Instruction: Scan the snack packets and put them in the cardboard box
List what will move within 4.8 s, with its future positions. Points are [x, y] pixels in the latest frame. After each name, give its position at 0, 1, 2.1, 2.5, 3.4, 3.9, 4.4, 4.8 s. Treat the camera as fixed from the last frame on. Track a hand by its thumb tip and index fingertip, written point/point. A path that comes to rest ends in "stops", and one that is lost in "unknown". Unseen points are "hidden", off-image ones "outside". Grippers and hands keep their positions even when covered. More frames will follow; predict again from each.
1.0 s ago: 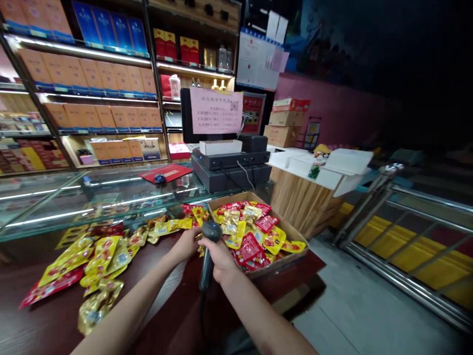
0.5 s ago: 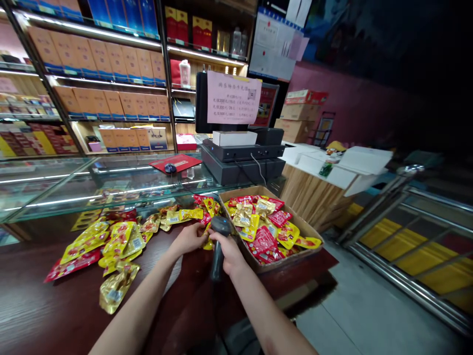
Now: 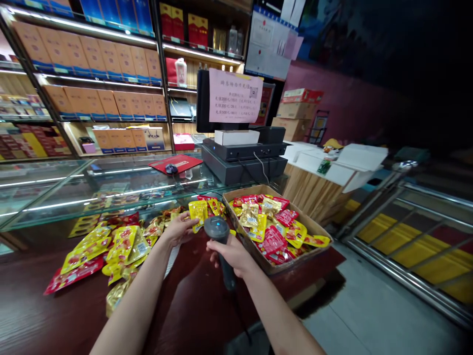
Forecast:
black handheld barcode scanner: [220, 245] [207, 245] [281, 213] [341, 216] [238, 244] [236, 251] [217, 250] [209, 252]
small yellow snack packet: [198, 212] [195, 208] [251, 200] [299, 204] [294, 217] stops
small yellow snack packet: [231, 235] [231, 235] [231, 235] [231, 235] [231, 235] [231, 235] [201, 244] [191, 219]
left hand: [201, 221]/[198, 215] [195, 211]/[195, 210] [240, 183]/[260, 194] [290, 180]/[301, 195] [198, 206]/[212, 215] [207, 217]/[219, 229] [206, 234]/[208, 238] [191, 222]/[186, 221]
right hand: [206, 243]/[209, 245] [195, 247]/[198, 252] [270, 203]/[269, 201] [329, 204]/[327, 203] [226, 239]/[227, 234] [224, 246]/[224, 236] [207, 248]/[206, 242] [195, 251]/[197, 250]

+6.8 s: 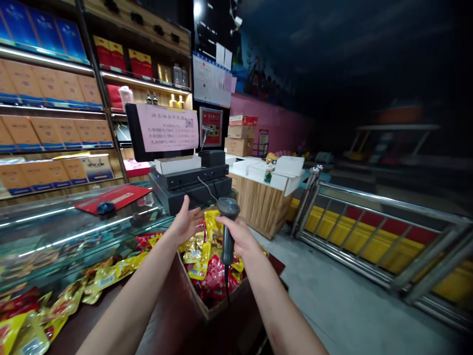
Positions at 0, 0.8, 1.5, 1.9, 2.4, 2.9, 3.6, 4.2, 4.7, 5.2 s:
black handheld barcode scanner: [228, 224] [151, 262] [148, 266] [152, 274] [122, 320] [109, 337] [113, 330] [143, 276] [205, 219] [197, 223]
small yellow snack packet: [212, 223] [230, 244] [230, 244] [230, 244] [230, 244] [230, 244] [230, 244] [230, 244] hidden hidden
small yellow snack packet: hidden [123, 265] [127, 264] [125, 283] [99, 273] [98, 278] [95, 279] [103, 282] [187, 214] hidden
left hand: [187, 197]/[205, 207] [103, 242]/[126, 244] [127, 261]/[132, 263] [141, 281]/[130, 290] [113, 271]/[116, 268] [113, 274]/[112, 275] [112, 277]/[113, 275] [101, 256]/[134, 257] [174, 197]/[185, 207] [159, 204]/[172, 213]
right hand: [216, 218]/[216, 216] [135, 261]/[140, 260] [134, 265]/[138, 263] [138, 272]/[143, 268] [95, 329]/[105, 321] [85, 345]/[95, 347] [87, 338]/[93, 335] [123, 276]/[130, 267] [192, 212]/[195, 214] [185, 216]/[189, 219]

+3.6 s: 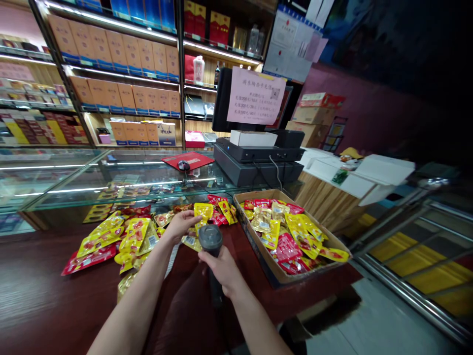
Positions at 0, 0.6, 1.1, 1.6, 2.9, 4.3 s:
black handheld barcode scanner: [213, 254] [233, 226] [295, 197] [285, 198] [225, 231] [205, 261]
small yellow snack packet: [202, 214] [220, 217] [291, 185] hidden hidden hidden
long gold snack packet: [191, 242] [191, 242] [191, 242] [191, 242] [203, 244] [199, 221]
left hand: [204, 218]/[200, 217] [199, 199]/[217, 210] [261, 168]/[261, 182] [245, 171]/[246, 184] [201, 235]/[199, 238] [191, 210]/[195, 213]
right hand: [198, 251]/[199, 252] [220, 219]/[220, 215] [282, 186]/[282, 189] [275, 188]/[276, 192] [213, 224]/[214, 223] [191, 263]/[194, 267]

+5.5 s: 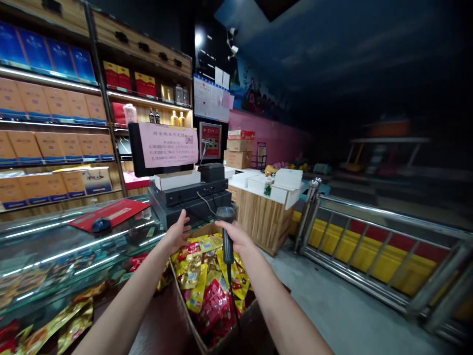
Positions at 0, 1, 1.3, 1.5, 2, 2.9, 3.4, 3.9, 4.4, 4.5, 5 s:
black handheld barcode scanner: [227, 228] [89, 329] [103, 327] [112, 326] [136, 341] outside [130, 351] [186, 285] [247, 255] [239, 258] [125, 313]
small gold foil snack packet: hidden [42, 344] [45, 345] [69, 344] [105, 340] [95, 348] [102, 343] [157, 285] [214, 260] [214, 260] hidden
left hand: [183, 210]/[189, 218] [11, 321]/[48, 313] [49, 315]/[73, 312] [80, 326]/[89, 322] [116, 340]/[117, 313] [110, 339]/[115, 323] [113, 339]/[118, 323] [137, 257]/[170, 267] [194, 230]/[211, 241] [187, 233]/[205, 245] [28, 302]/[83, 296]
right hand: [213, 223]/[216, 222] [62, 335]/[72, 329] unknown

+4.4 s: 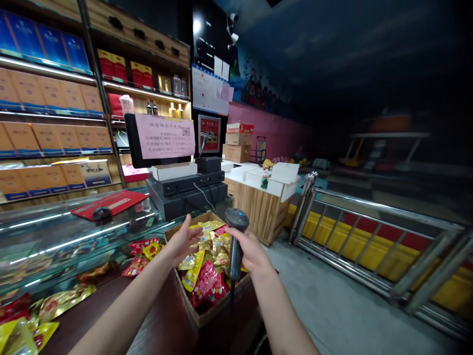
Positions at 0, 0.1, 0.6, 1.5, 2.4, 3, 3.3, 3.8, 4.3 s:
black handheld barcode scanner: [236, 237] [229, 239] [125, 284] [12, 334] [145, 314] [143, 329] [140, 310] [121, 306] [123, 305]
crinkled gold foil snack packet: outside outside outside outside outside [124, 330] [127, 274] [117, 256] [124, 256]
long red snack packet: outside outside outside outside hidden hidden [108, 324] stops
long yellow snack packet: outside outside outside outside [85, 298] [72, 316] hidden hidden hidden
yellow snack packet with red picture: outside outside outside [25, 350] [141, 286] [135, 326] stops
left hand: [188, 216]/[205, 227] [182, 219]/[200, 230] [38, 274]/[87, 272] [1, 324]/[6, 312] [115, 308]/[118, 299] [126, 337]/[125, 318] [120, 277]/[122, 275] [108, 259]/[114, 253] [117, 260]/[120, 259]
right hand: [223, 229]/[226, 227] [216, 232]/[219, 231] [105, 284]/[113, 277] outside [128, 313]/[133, 304] [122, 334]/[131, 310] [117, 311]/[129, 296] [99, 315]/[109, 319] [101, 311]/[111, 317]

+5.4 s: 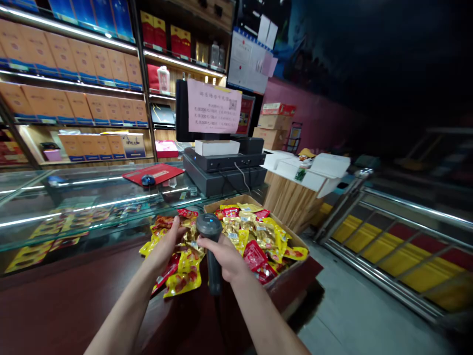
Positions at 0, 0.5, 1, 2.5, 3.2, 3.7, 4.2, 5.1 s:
black handheld barcode scanner: [211, 244] [268, 203] [221, 240] [192, 270] [172, 297] [182, 283] [206, 257] [264, 216]
crinkled gold foil snack packet: [192, 235] [252, 217] hidden hidden hidden hidden hidden hidden
small yellow snack packet: [189, 258] [189, 258] [189, 258] [175, 239] [169, 234] [171, 236] [184, 247] [246, 216]
left hand: [182, 219]/[196, 229] [227, 177]/[234, 196] [184, 206]/[196, 219] [171, 239]/[172, 233] [165, 236]/[166, 230] [167, 238]/[168, 230] [172, 230]/[183, 233] [220, 186]/[222, 198]
right hand: [198, 240]/[199, 234] [254, 196]/[256, 197] [209, 235]/[209, 232] [173, 267]/[178, 265] [153, 297]/[161, 300] [165, 286]/[169, 279] [192, 252]/[195, 245] [253, 203]/[253, 208]

